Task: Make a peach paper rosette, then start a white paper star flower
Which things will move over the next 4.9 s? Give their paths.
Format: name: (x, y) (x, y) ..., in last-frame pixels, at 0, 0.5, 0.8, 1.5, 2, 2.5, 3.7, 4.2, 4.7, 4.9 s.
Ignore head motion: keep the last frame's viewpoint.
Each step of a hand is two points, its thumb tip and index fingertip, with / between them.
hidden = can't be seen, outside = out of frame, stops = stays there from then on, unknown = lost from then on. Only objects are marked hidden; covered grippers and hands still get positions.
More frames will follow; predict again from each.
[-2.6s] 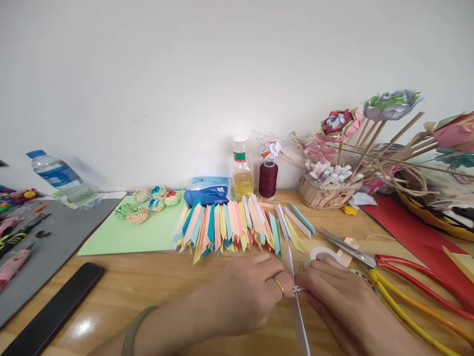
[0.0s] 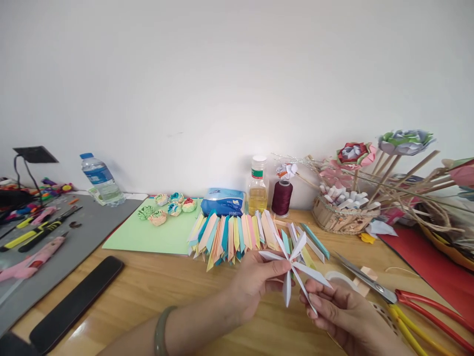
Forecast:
white paper star flower: (290, 262) (295, 272) (291, 265) (295, 274) (303, 287) (302, 292) (304, 283) (303, 291) (315, 300) (314, 300)
left hand: (294, 263)/(293, 267) (300, 272)/(299, 275) (295, 267)/(291, 264) (302, 279)/(288, 255) (295, 290)/(301, 278) (298, 297)/(297, 293) (298, 286)/(312, 281) (303, 296)/(300, 294) (314, 300)/(321, 300) (312, 299)/(315, 301)
right hand: (306, 295)/(303, 291) (305, 293)/(300, 290) (306, 294)/(303, 293) (327, 294)/(322, 262) (313, 295)/(304, 286) (326, 308)/(302, 294) (320, 308)/(306, 292) (309, 296)/(298, 284) (329, 306)/(317, 298) (323, 306)/(313, 297)

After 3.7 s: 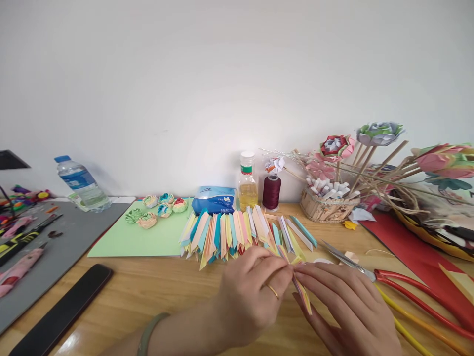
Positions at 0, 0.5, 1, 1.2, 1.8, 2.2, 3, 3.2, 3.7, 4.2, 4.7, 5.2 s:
white paper star flower: (293, 272) (292, 279) (302, 286) (302, 286) (297, 285) (300, 295) (303, 288) (302, 288) (299, 302) (299, 309) (300, 310) (295, 316)
left hand: (286, 275)/(300, 268) (292, 284)/(290, 282) (301, 286)/(307, 286) (299, 286)/(302, 287) (292, 285)/(298, 283) (300, 294)/(298, 302) (297, 312)/(306, 324) (294, 315)/(306, 329) (297, 307)/(293, 294) (308, 304)/(286, 281) (302, 300)/(291, 288) (298, 303)/(291, 292)
right hand: (307, 293)/(295, 279) (298, 283)/(287, 273) (315, 291)/(304, 285) (310, 291)/(301, 284) (298, 289)/(301, 284) (308, 296)/(305, 300) (314, 309)/(308, 314) (318, 310)/(309, 317) (297, 299)/(305, 304) (295, 294)/(303, 294) (293, 289)/(299, 290) (294, 296)/(296, 295)

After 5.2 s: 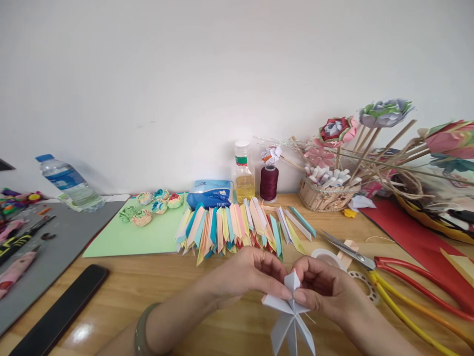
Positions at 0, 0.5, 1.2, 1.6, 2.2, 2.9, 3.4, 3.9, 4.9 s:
white paper star flower: (294, 311) (287, 301) (294, 314) (299, 320) (297, 313) (294, 318) (297, 318) (295, 321) (290, 320)
left hand: (297, 298)/(289, 286) (294, 290)/(284, 282) (297, 306)/(289, 289) (299, 314)/(293, 296) (301, 306)/(288, 284) (301, 306)/(284, 286) (304, 302)/(287, 281) (302, 307)/(288, 286) (295, 307)/(280, 286)
right hand: (292, 291)/(295, 288) (288, 288)/(291, 288) (292, 307)/(291, 296) (294, 306)/(296, 308) (291, 301)/(295, 298) (289, 305)/(297, 305) (290, 293)/(295, 306) (291, 296)/(294, 310) (286, 296)/(293, 310)

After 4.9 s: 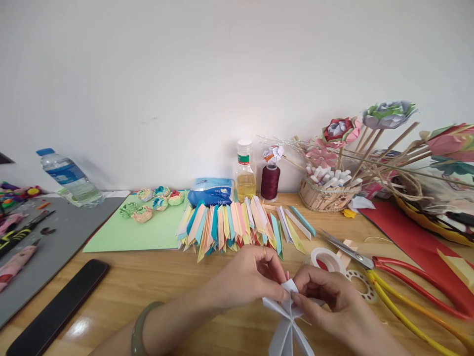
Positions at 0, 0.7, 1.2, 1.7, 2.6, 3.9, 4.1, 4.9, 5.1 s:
white paper star flower: (290, 315) (291, 283) (291, 263) (294, 269) (295, 267) (289, 269) stops
left hand: (296, 304)/(281, 283) (284, 280)/(289, 285) (282, 268)/(293, 275) (287, 272)/(287, 275) (285, 266)/(281, 269) (289, 274)/(282, 272) (294, 283)/(290, 267) (287, 273)/(280, 281) (282, 272)/(282, 283)
right hand: (286, 293)/(293, 306) (303, 277)/(295, 279) (312, 271)/(309, 268) (297, 267)/(308, 282) (305, 263)/(311, 278) (296, 276)/(291, 256) (301, 278)/(296, 271) (302, 279)/(297, 276) (305, 282)/(298, 279)

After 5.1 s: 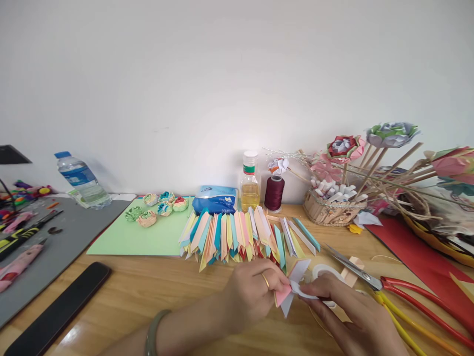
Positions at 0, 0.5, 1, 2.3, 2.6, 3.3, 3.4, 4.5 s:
white paper star flower: (293, 287) (294, 285) (300, 279) (303, 290) (303, 288) (301, 293) (301, 293) (306, 319)
left hand: (285, 287)/(285, 299) (292, 289)/(277, 289) (291, 285)/(297, 272) (298, 297)/(313, 290) (298, 297)/(309, 295) (300, 306)/(304, 307) (300, 305)/(304, 307) (315, 321)/(291, 292)
right hand: (308, 299)/(302, 296) (320, 283)/(310, 262) (309, 287)/(301, 282) (319, 307)/(308, 298) (318, 304)/(309, 299) (327, 315)/(314, 312) (328, 316)/(314, 312) (302, 299)/(307, 307)

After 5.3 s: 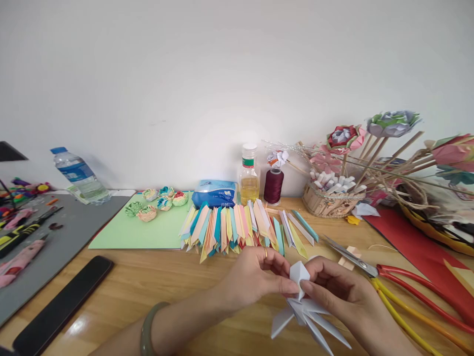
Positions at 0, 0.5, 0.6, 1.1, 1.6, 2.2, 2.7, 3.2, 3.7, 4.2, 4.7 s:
white paper star flower: (301, 305) (301, 309) (300, 311) (297, 309) (294, 284) (287, 264) (292, 268) (290, 268) (290, 265) (291, 269) (289, 261)
left hand: (312, 293)/(296, 281) (314, 301)/(293, 281) (314, 297)/(295, 282) (306, 294)/(288, 279) (296, 265)/(295, 258) (282, 260)/(287, 266) (282, 262)/(286, 267) (277, 261)/(279, 264) (278, 277)/(290, 289) (281, 279)/(293, 291) (282, 293)/(292, 309)
right hand: (297, 279)/(303, 290) (297, 283)/(303, 293) (298, 277)/(301, 291) (291, 284)/(301, 299) (314, 282)/(309, 289) (310, 268)/(307, 274) (301, 267)/(311, 291) (303, 270)/(311, 292) (299, 279)/(288, 260) (302, 276)/(293, 271) (296, 273)/(297, 280)

